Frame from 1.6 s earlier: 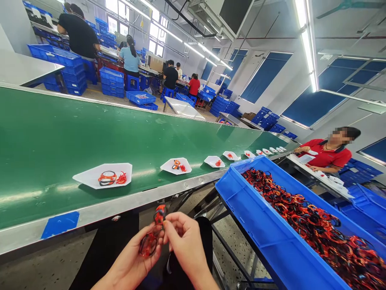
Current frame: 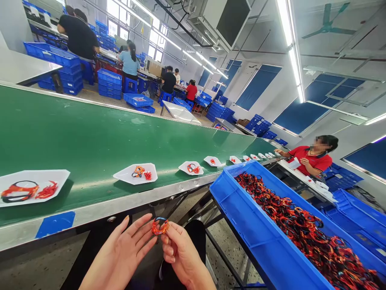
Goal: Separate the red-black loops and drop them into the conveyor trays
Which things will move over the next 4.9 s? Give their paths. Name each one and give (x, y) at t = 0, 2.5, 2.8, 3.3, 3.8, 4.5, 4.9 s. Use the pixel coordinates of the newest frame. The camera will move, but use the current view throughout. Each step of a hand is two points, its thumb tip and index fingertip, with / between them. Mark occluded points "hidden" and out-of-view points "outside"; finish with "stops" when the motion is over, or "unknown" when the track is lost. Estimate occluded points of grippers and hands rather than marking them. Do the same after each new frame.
red-black loop: (160, 226) (176, 164) stops
red-black loop: hidden hidden hidden (141, 233) (161, 230) (174, 222) (177, 219)
bunch of red-black loops: hidden hidden (131, 240) (135, 242) (136, 256) (140, 255) (135, 257)
left hand: (136, 219)/(150, 214) (149, 214)/(162, 201) (136, 212)/(141, 205) (139, 217)/(146, 208) (145, 226)/(150, 222) (148, 227)/(153, 221) (142, 225)/(149, 216)

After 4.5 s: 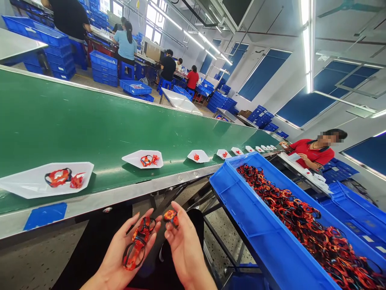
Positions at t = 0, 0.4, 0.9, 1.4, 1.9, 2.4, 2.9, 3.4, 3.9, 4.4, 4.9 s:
red-black loop: (171, 217) (174, 213) (183, 159) (167, 160) stops
red-black loop: hidden (143, 220) (126, 219) (124, 218) (127, 228) (138, 229) (168, 216) (176, 185) (168, 161) stops
red-black loop: hidden hidden hidden hidden hidden (137, 223) (140, 225) (140, 221) (137, 220) (153, 220) (154, 215)
bunch of red-black loops: (138, 245) (132, 247) (118, 247) (120, 247) (126, 252) (130, 245) (130, 247) (129, 246) (127, 245) (130, 254) (131, 253)
left hand: (145, 218)/(151, 212) (139, 216)/(146, 207) (122, 211)/(138, 200) (129, 212)/(138, 199) (136, 215)/(144, 204) (140, 214)/(145, 207) (142, 216)/(149, 212) (141, 215)/(149, 209) (140, 212)/(147, 210) (144, 213)/(155, 218) (148, 216)/(155, 215)
right hand: (176, 215)/(173, 204) (182, 206)/(172, 208) (186, 161)/(184, 159) (143, 220)/(139, 215) (143, 226)/(139, 227) (154, 215)/(152, 218) (169, 213)/(164, 214) (177, 181)/(175, 185) (151, 212)/(144, 207) (161, 218)/(158, 224) (164, 214)/(160, 219)

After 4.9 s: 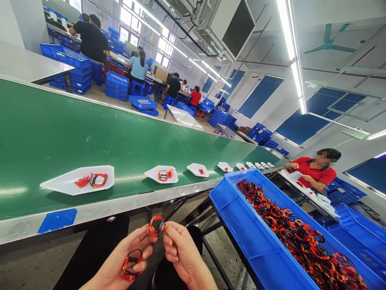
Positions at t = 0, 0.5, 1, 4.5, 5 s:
red-black loop: (157, 226) (191, 169) (31, 194) stops
bunch of red-black loops: (132, 264) (130, 253) (141, 241) (168, 170) (168, 170)
left hand: (151, 227)/(157, 227) (142, 220)/(146, 219) (142, 220)/(147, 219) (158, 241)/(158, 247) (160, 239)/(162, 245)
right hand: (166, 226)/(162, 231) (190, 172)/(188, 172) (145, 244)/(141, 254) unknown

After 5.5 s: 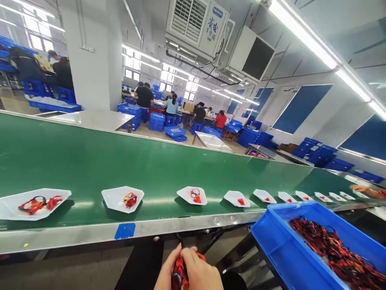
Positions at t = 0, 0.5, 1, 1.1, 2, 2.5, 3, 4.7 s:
bunch of red-black loops: (182, 271) outside outside outside outside outside outside hidden
red-black loop: hidden hidden hidden hidden hidden hidden outside (163, 202)
left hand: (186, 242)/(195, 243) (177, 269)/(181, 282) outside outside outside outside outside unknown
right hand: (193, 266)/(182, 259) outside/(172, 270) outside outside outside/(190, 287) outside outside (174, 224)/(169, 210)

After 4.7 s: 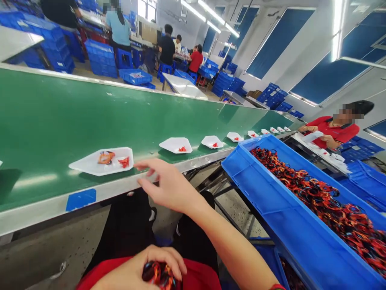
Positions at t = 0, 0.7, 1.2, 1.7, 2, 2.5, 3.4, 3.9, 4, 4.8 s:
bunch of red-black loops: hidden (169, 255) (167, 253) (154, 234) (137, 227) (121, 223) (129, 223) (117, 223) (118, 224) (121, 223)
red-black loop: hidden hidden (194, 236) (186, 221) (158, 190) (6, 171) stops
red-black loop: hidden hidden hidden hidden hidden hidden (149, 190) (131, 155) stops
right hand: (141, 183)/(132, 170) (187, 254)/(183, 256) (199, 233)/(194, 236) (193, 219)/(188, 218) (167, 200)/(164, 203) (122, 197)/(117, 189) (155, 182)/(150, 181) (135, 204)/(131, 203) (135, 213)/(131, 213) (172, 162)/(168, 156)

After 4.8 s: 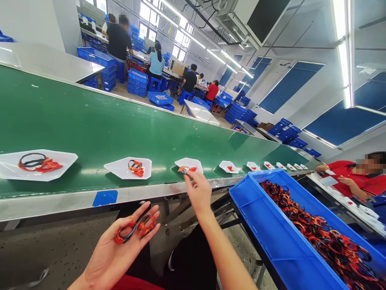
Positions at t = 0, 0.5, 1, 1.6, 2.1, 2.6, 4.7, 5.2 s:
bunch of red-black loops: (133, 229) (131, 229) (142, 240) (144, 237) (143, 228) (188, 227) (241, 163) (241, 163)
red-black loop: (147, 224) (154, 221) (178, 225) (183, 216) (205, 166) (205, 166) (205, 166) hidden
bunch of red-black loops: hidden hidden hidden hidden hidden hidden (296, 207) (312, 218)
left hand: (137, 220)/(146, 205) (138, 221)/(149, 204) (148, 227)/(157, 210) (145, 223)/(156, 209) (145, 213)/(151, 213) (145, 215)/(162, 212) unknown
right hand: (186, 179)/(183, 173) (154, 236)/(151, 234) (178, 223)/(175, 235) (181, 213)/(177, 220) (190, 188)/(189, 183) (180, 220)/(173, 228) (287, 196)/(283, 198) (305, 199)/(294, 203)

